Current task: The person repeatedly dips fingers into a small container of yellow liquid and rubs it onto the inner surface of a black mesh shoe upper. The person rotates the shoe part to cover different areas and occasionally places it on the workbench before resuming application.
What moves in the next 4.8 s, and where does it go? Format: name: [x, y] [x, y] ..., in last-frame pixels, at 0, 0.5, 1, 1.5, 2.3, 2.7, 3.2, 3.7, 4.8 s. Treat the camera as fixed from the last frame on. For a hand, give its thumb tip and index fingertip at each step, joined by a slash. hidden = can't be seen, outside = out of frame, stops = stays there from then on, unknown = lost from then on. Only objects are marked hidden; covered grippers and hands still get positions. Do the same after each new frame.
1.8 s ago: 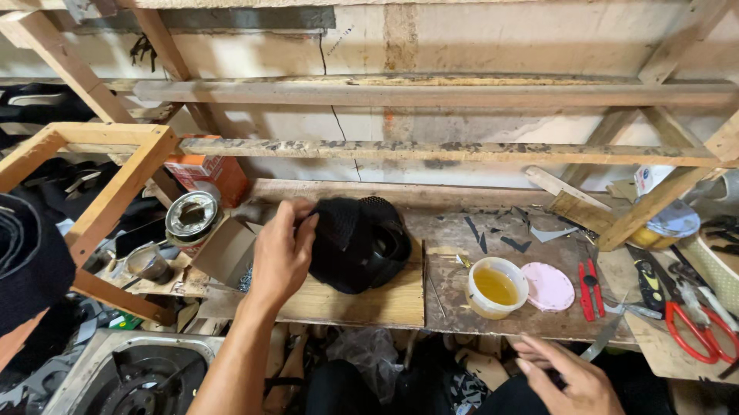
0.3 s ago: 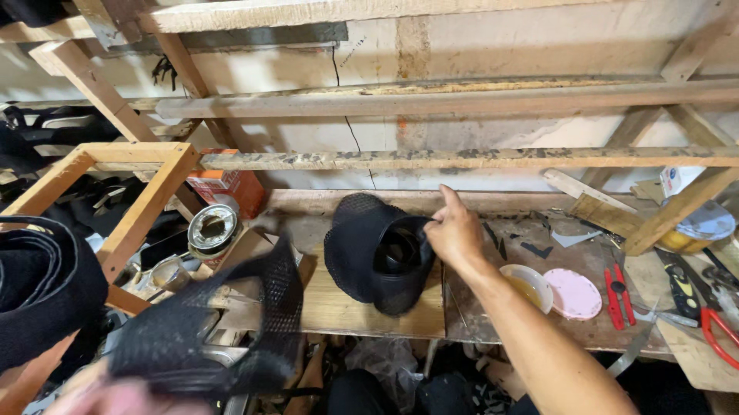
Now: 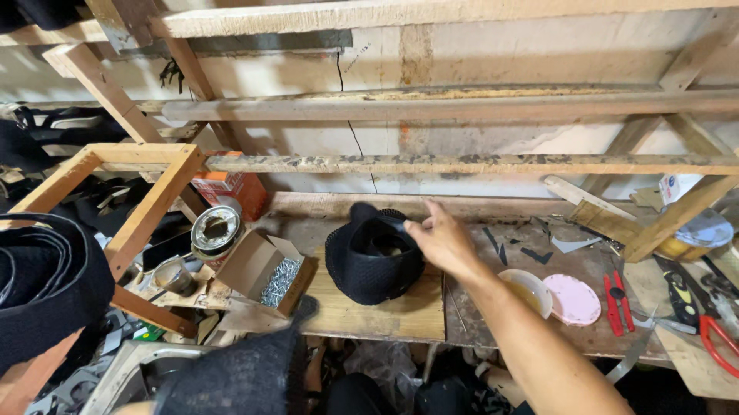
black mesh shoe upper: [237, 375] [279, 374] [285, 366] [307, 370] [379, 315] [422, 297] [368, 368] [416, 381] [423, 387]
left hand: [100, 391]/[73, 367] [159, 351]/[152, 318] [283, 339]/[290, 322] [319, 346]/[326, 329] [405, 350]/[416, 339] [386, 356]/[390, 329] [375, 334]/[381, 325] [417, 359]/[437, 351] [423, 349]/[417, 325]
right hand: [409, 225]/[429, 197] [470, 284]/[471, 247] [425, 292]/[427, 246] [360, 287]/[348, 244] [502, 334]/[515, 299] [504, 330]/[511, 297] [509, 330]/[522, 328] [485, 380]/[465, 352] [507, 324]/[513, 292]

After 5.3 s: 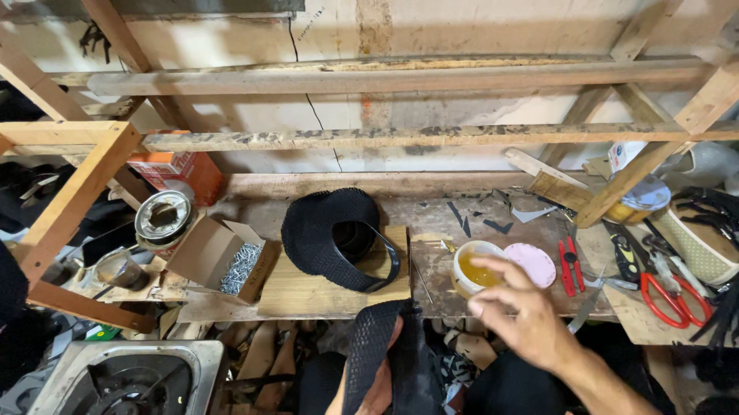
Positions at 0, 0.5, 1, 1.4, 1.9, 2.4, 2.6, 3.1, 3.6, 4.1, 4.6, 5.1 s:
black mesh shoe upper: [387, 355] [400, 359] [393, 355] [397, 361] [403, 359] [406, 356] [404, 356] [403, 357] [392, 351] [398, 351] [396, 355] [386, 350]
left hand: [396, 327]/[407, 312] [383, 328]/[397, 316] [385, 318]/[405, 311] [372, 323]/[392, 320] [385, 323]/[404, 322] [389, 318]/[402, 309] [387, 315]/[404, 313] [402, 330]/[421, 317] [391, 321]/[403, 317] [414, 321]/[425, 315] [398, 331]/[406, 334] [410, 343]/[411, 368]
right hand: [475, 314]/[475, 305] [461, 353]/[436, 334] [452, 353]/[442, 320] [472, 294]/[480, 275] [464, 343]/[456, 311] [460, 344]/[442, 328] [463, 342]/[441, 330] [453, 327]/[446, 297] [477, 288]/[491, 290] [461, 336]/[440, 314] [469, 348]/[450, 338] [460, 309]/[464, 283]

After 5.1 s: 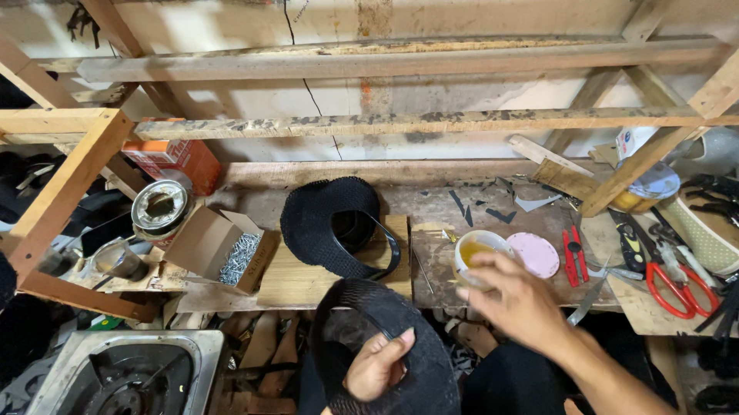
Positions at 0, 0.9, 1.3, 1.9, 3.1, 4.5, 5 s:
black mesh shoe upper: [387, 340] [406, 335] [401, 334] [400, 332] [394, 331] [387, 338] [373, 345]
left hand: [410, 333]/[412, 357] [420, 346]/[438, 331] [414, 336]/[429, 331] [407, 319]/[420, 323] [403, 325]/[413, 330] [404, 350]/[419, 347] [418, 351]/[422, 369]
right hand: [461, 299]/[465, 273] [457, 345]/[434, 327] [469, 344]/[442, 332] [455, 360]/[445, 320] [459, 355]/[451, 314] [461, 339]/[437, 323] [452, 353]/[441, 311]

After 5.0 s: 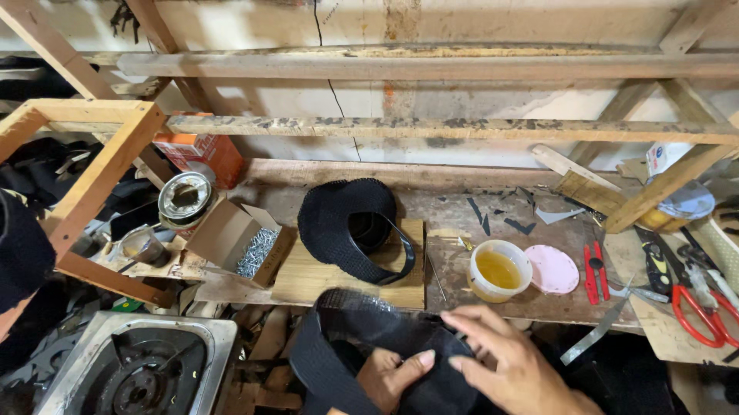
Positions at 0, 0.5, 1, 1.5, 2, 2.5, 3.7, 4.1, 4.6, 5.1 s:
black mesh shoe upper: [381, 348] [369, 357] [387, 357] [379, 359] [376, 363] [369, 365] [358, 375] [378, 349] [407, 352] [403, 351]
left hand: [426, 358]/[430, 376] [405, 350]/[420, 356] [426, 371]/[432, 379] [409, 374]/[419, 381] [416, 377]/[416, 332] [387, 341]/[403, 340] [404, 356]/[414, 334] [375, 324]/[384, 307] [406, 332]/[407, 322] [403, 333]/[406, 315]
right hand: [461, 363]/[452, 319] [491, 288]/[502, 281] [476, 364]/[450, 351] [482, 378]/[463, 370] [481, 334]/[460, 320] [481, 318]/[483, 303] [479, 334]/[458, 314] [487, 299]/[498, 271] [461, 344]/[446, 321] [458, 347]/[449, 304]

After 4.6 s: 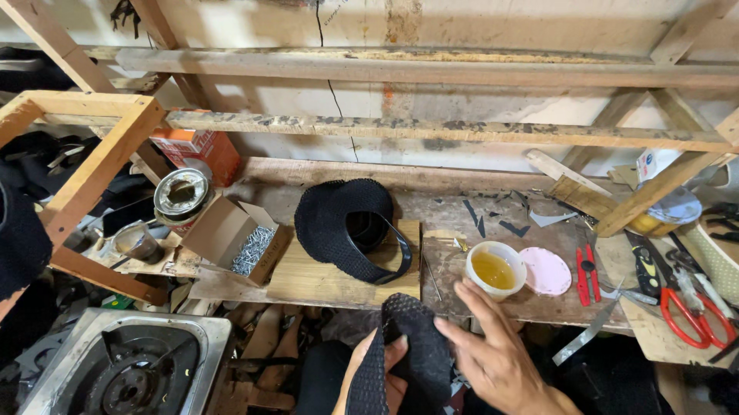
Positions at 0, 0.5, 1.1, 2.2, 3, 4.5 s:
left hand: [400, 332]/[402, 322] [398, 332]/[401, 315] [391, 341]/[393, 336] [404, 340]/[395, 344] [406, 336]/[406, 326] [410, 331]/[419, 331]
right hand: [456, 344]/[441, 320] [452, 346]/[445, 304] [483, 291]/[495, 274] [462, 349]/[443, 335] [467, 302]/[473, 278] [469, 357]/[449, 342]

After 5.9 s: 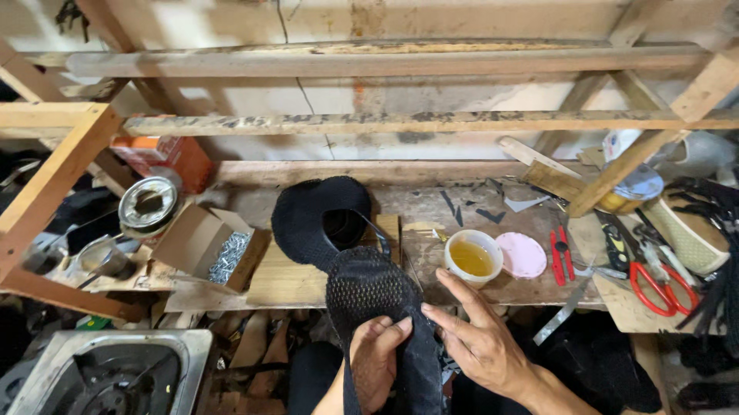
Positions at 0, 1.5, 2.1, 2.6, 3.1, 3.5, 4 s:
black mesh shoe upper: [381, 317] [375, 302] [377, 303] [374, 303] [346, 295] [343, 290] [358, 287]
left hand: [406, 321]/[392, 332] [408, 298]/[420, 299] [414, 305]/[427, 303] [404, 289]/[412, 285] [383, 307]/[394, 303] [382, 298]/[390, 294] [397, 310]/[411, 307]
right hand: [447, 331]/[426, 309] [466, 293]/[468, 280] [462, 324]/[436, 304] [436, 338]/[438, 282] [461, 275]/[471, 248] [465, 285]/[470, 282] [436, 320]/[412, 300]

